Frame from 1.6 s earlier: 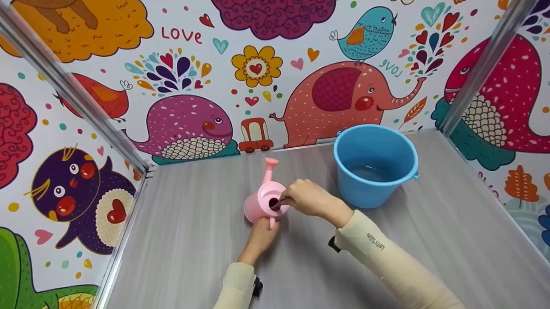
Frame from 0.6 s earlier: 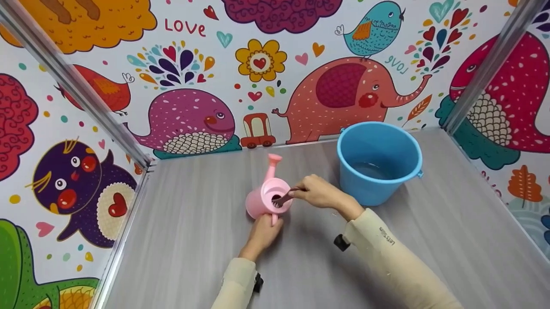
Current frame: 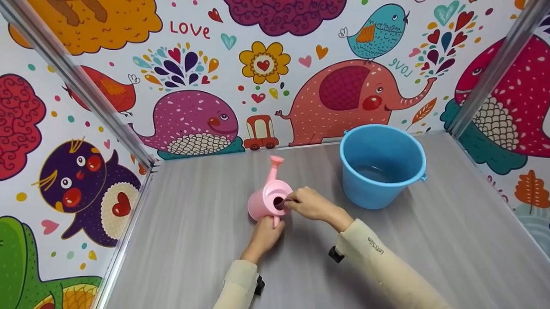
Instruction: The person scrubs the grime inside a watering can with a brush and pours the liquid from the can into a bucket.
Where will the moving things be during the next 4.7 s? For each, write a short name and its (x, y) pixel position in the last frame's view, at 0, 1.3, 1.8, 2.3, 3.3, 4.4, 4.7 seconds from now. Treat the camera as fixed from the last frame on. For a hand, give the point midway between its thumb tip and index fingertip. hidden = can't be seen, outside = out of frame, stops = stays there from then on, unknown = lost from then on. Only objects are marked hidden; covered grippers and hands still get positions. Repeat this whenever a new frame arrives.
mauve scrub brush: (288, 201) (283, 199) (290, 193) (291, 182) (318, 195) (312, 206) (312, 206)
right hand: (285, 209) (284, 200) (290, 191) (300, 179) (317, 212) (316, 206) (345, 171)

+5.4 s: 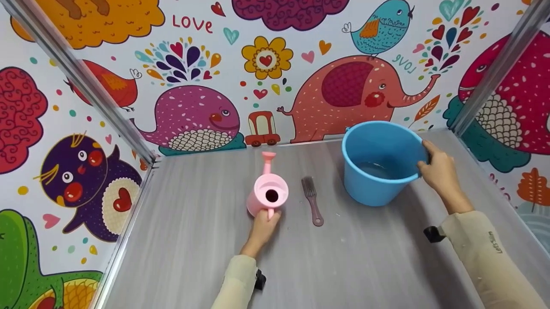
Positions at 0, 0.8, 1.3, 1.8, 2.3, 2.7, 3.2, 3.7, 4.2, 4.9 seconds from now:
pink watering can: (268, 195) (269, 149) (299, 129) (326, 124) (332, 122) (336, 117) (340, 113) (341, 114) (342, 122) (328, 120)
blue plastic bucket: (383, 162) (361, 176) (357, 180) stops
left hand: (274, 220) (273, 179) (303, 163) (326, 161) (332, 159) (335, 156) (339, 151) (339, 152) (340, 158) (327, 145)
right hand: (421, 155) (402, 170) (397, 173) stops

